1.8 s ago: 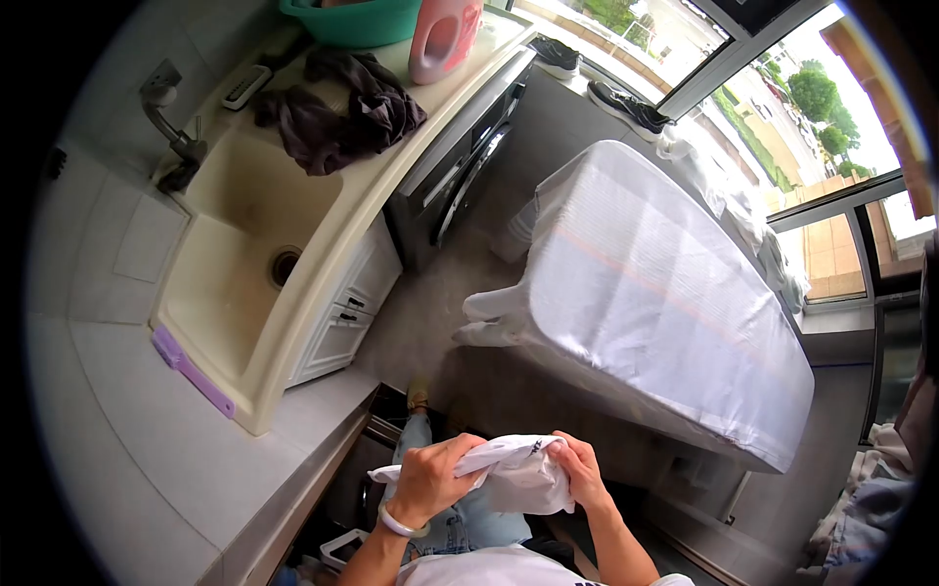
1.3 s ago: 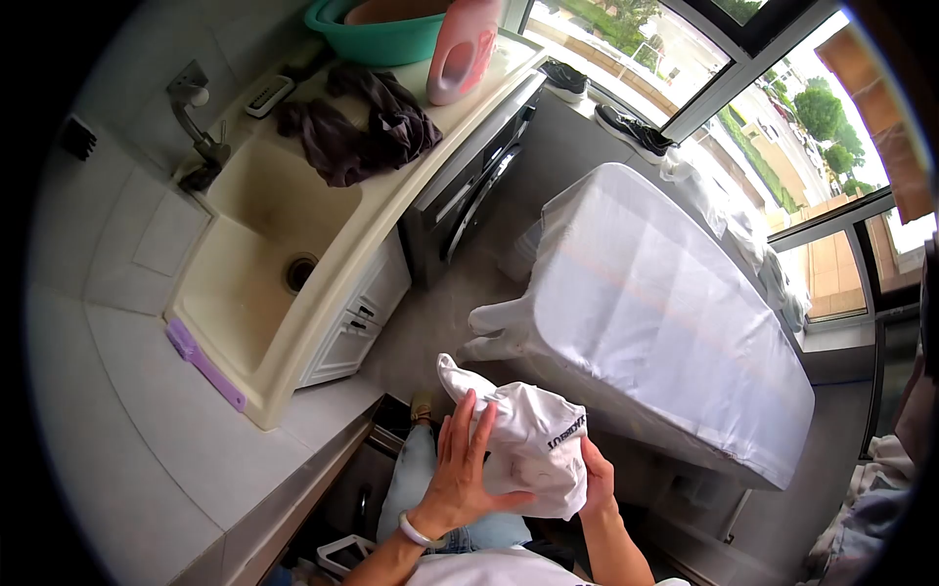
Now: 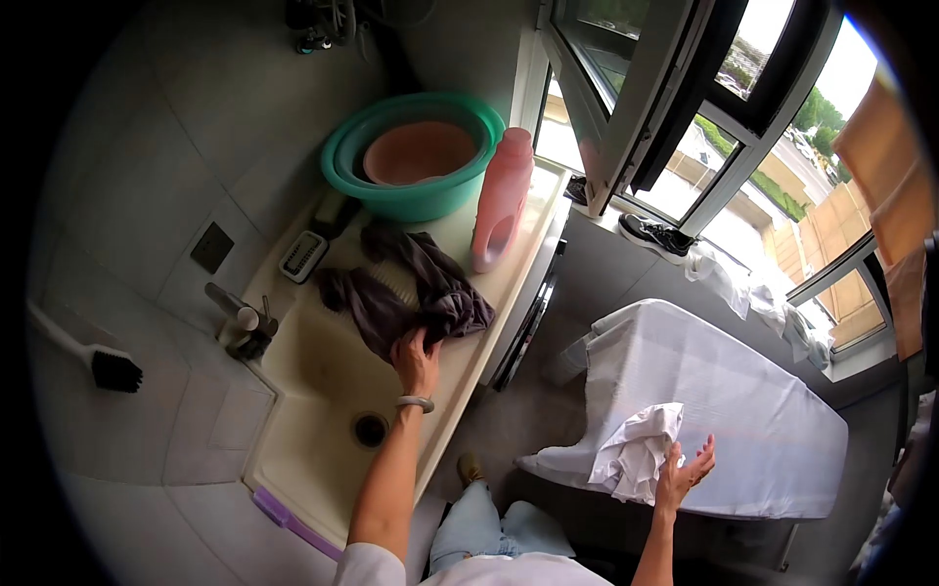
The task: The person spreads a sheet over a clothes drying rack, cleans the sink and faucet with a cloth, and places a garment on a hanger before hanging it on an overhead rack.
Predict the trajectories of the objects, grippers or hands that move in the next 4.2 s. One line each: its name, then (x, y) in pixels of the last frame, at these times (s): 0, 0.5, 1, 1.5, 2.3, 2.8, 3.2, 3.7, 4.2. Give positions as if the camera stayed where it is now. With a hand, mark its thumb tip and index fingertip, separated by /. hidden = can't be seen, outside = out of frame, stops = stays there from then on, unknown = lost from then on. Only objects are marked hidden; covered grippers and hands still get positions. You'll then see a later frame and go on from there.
white garment: (638, 451) (662, 454) stops
dark purple underwear: (408, 296) (365, 330) (325, 298) (356, 368) (334, 436) (334, 446) (349, 431) (521, 272) (400, 508)
pink detergent bottle: (502, 202) (502, 202) (502, 202) (502, 202) (502, 202) (509, 185) (521, 181) stops
left hand: (440, 341)/(421, 325) (312, 333)/(328, 312) (368, 386)/(298, 318) (337, 452)/(314, 404) (341, 497)/(262, 430) (337, 496)/(281, 454) (362, 475)/(325, 441) (400, 457)/(375, 425) (326, 523)/(319, 517)
right hand: (677, 446)/(707, 437) (453, 345)/(458, 283) (347, 223)/(302, 233) (390, 227)/(348, 245) (439, 305)/(451, 302) (472, 219)/(482, 220) (464, 261)/(469, 238) (518, 280)/(496, 253) (414, 527)/(385, 522)

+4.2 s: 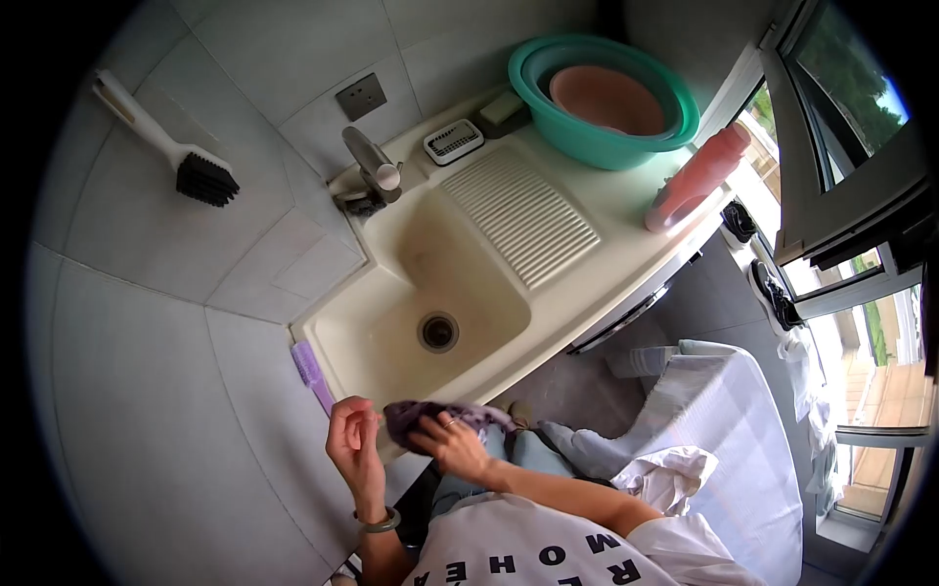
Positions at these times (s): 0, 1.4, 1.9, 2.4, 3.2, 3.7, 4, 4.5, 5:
dark purple underwear: (440, 425) (411, 161) (369, 258) (317, 180) (315, 304) (347, 245) (349, 276) (552, 287) (551, 289)
steel wool scourer: (359, 205) (359, 205) (359, 205) (359, 205) (359, 205) (359, 205) (359, 205) (430, 271) (357, 203)
left hand: (371, 415)/(367, 406) (406, 413)/(399, 399) (408, 416)/(401, 402) (408, 417)/(400, 401) (411, 417)/(402, 400) (411, 417)/(403, 400) (413, 417)/(404, 401) (447, 289)/(442, 272) (379, 213)/(354, 201)
right hand: (442, 448)/(418, 431) (416, 184)/(399, 163) (381, 258)/(383, 230) (313, 180)/(314, 161) (340, 310)/(319, 304) (375, 266)/(349, 255) (373, 283)/(358, 278) (571, 300)/(565, 273) (572, 301)/(566, 275)

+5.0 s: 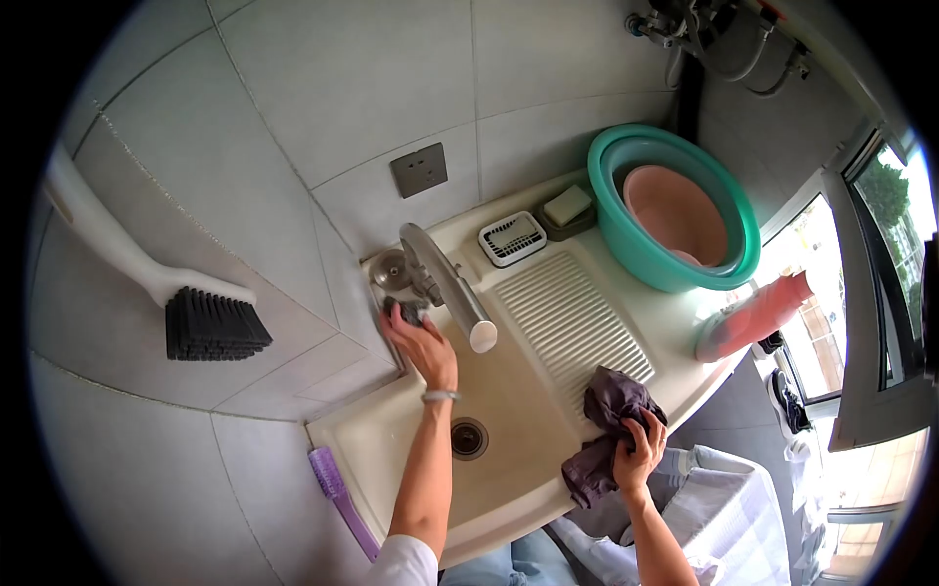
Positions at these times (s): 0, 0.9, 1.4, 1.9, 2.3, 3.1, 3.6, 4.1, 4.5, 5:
dark purple underwear: (610, 432) (610, 535) outside outside outside hidden outside outside hidden outside
steel wool scourer: (405, 311) (398, 334) (398, 334) (398, 334) (398, 334) (398, 334) hidden hidden hidden hidden
left hand: (429, 324)/(401, 307) outside/(553, 570) outside outside outside unknown
right hand: (628, 444)/(628, 421) (633, 541)/(641, 522) outside outside outside unknown

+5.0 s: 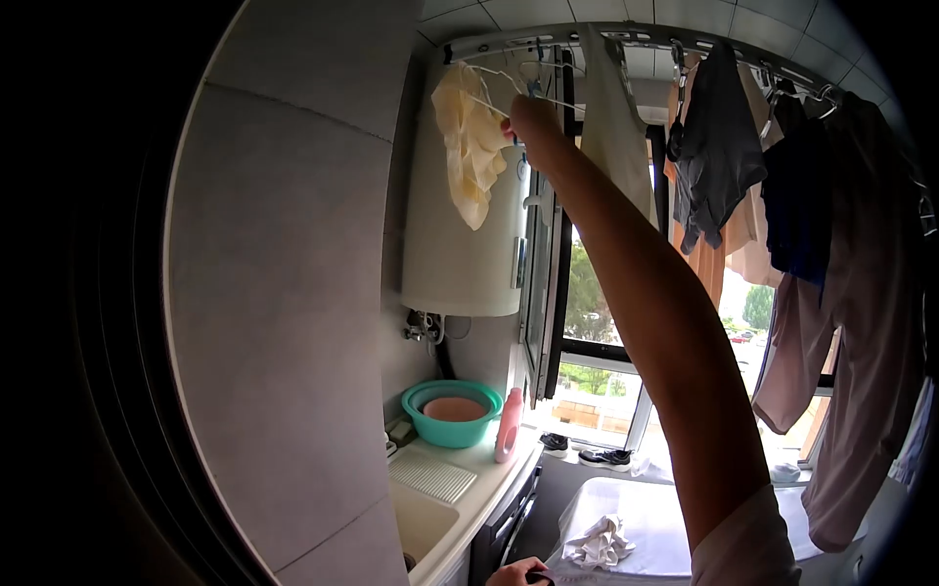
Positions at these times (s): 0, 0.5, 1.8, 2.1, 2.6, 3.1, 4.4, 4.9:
dark purple underwear: (540, 577) hidden (529, 553) (532, 531) (579, 547) (568, 560) (608, 578) (693, 532)
blue wire hanger: (534, 94) (527, 86) (674, 493) (639, 558) (661, 516) (627, 482) (609, 522) (709, 454)
left hand: (542, 575)/(544, 572) (541, 576)/(541, 572) (527, 497)/(513, 497) (539, 469)/(531, 467) (590, 477)/(583, 476) (556, 467)/(549, 471) (549, 499)/(546, 501) (656, 446)/(661, 410)
right hand: (506, 98)/(500, 121) (525, 117)/(527, 124) (744, 556)/(747, 545) outside (693, 563)/(667, 558) outside/(629, 567) (698, 564)/(678, 561) (783, 531)/(753, 522)

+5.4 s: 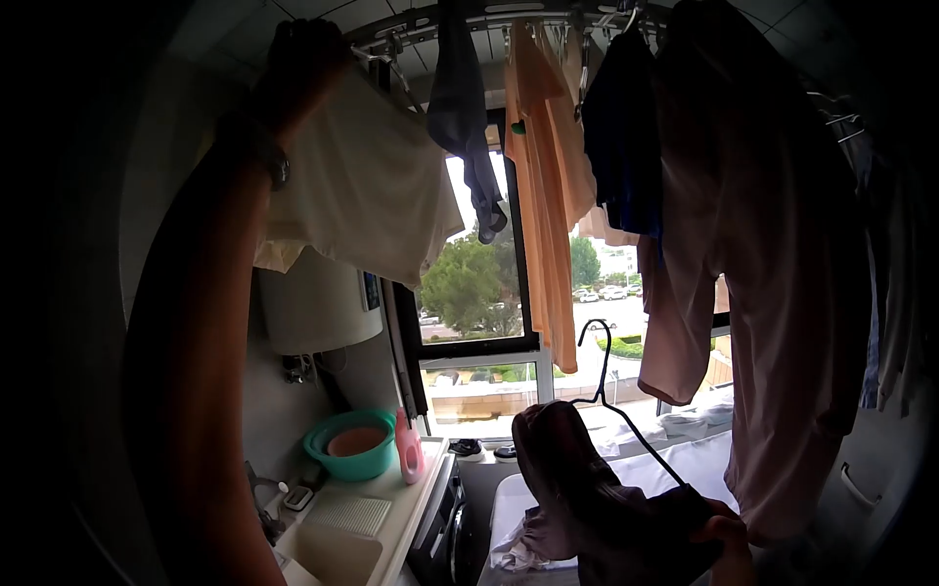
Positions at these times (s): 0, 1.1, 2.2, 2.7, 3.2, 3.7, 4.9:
dark purple underwear: (602, 505) (599, 513) (594, 521) (585, 522) (583, 519) (571, 342) hidden
blue wire hanger: (609, 428) (621, 460) (614, 478) (600, 486) (593, 479) (559, 179) hidden
off-white underwear on a hanger: (367, 176) (378, 160) (319, 167) stops
gray underwear on a hanger: (462, 117) (462, 117) (490, 151) (477, 133) (426, 140) (428, 153) (401, 212)
left hand: (338, 37)/(337, 21) (355, 105)/(355, 107) (483, 44)/(482, 37) (431, 89)/(429, 93) (391, 101)/(389, 103) (415, 60)/(405, 10) (602, 456)/(594, 393)
right hand: (704, 531)/(682, 522) (684, 536)/(676, 532) (661, 545)/(660, 546) (646, 556)/(645, 558) (649, 558)/(644, 556) (637, 317)/(613, 280) (595, 362)/(675, 263)

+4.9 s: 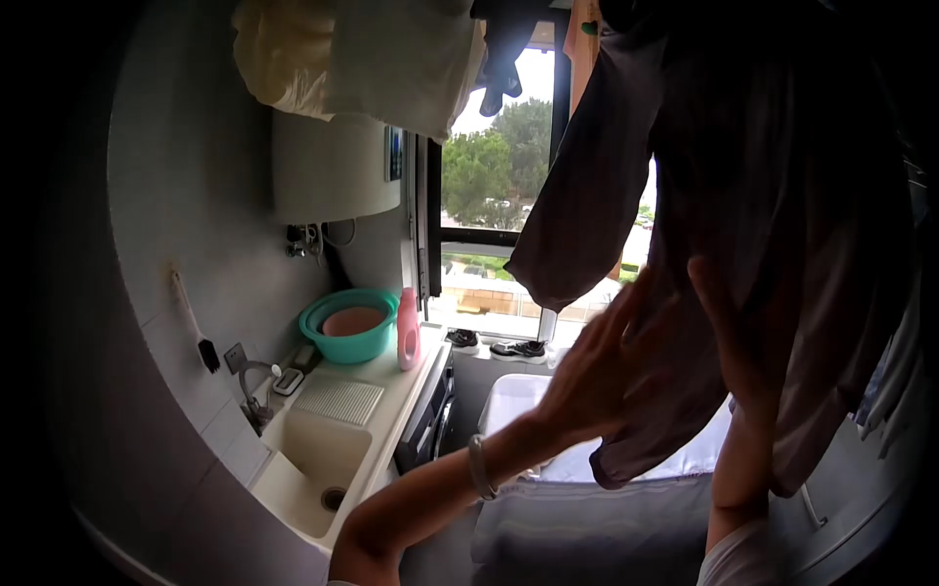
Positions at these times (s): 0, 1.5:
left hand: (656, 365)/(666, 296) outside
right hand: (692, 260)/(779, 193) outside

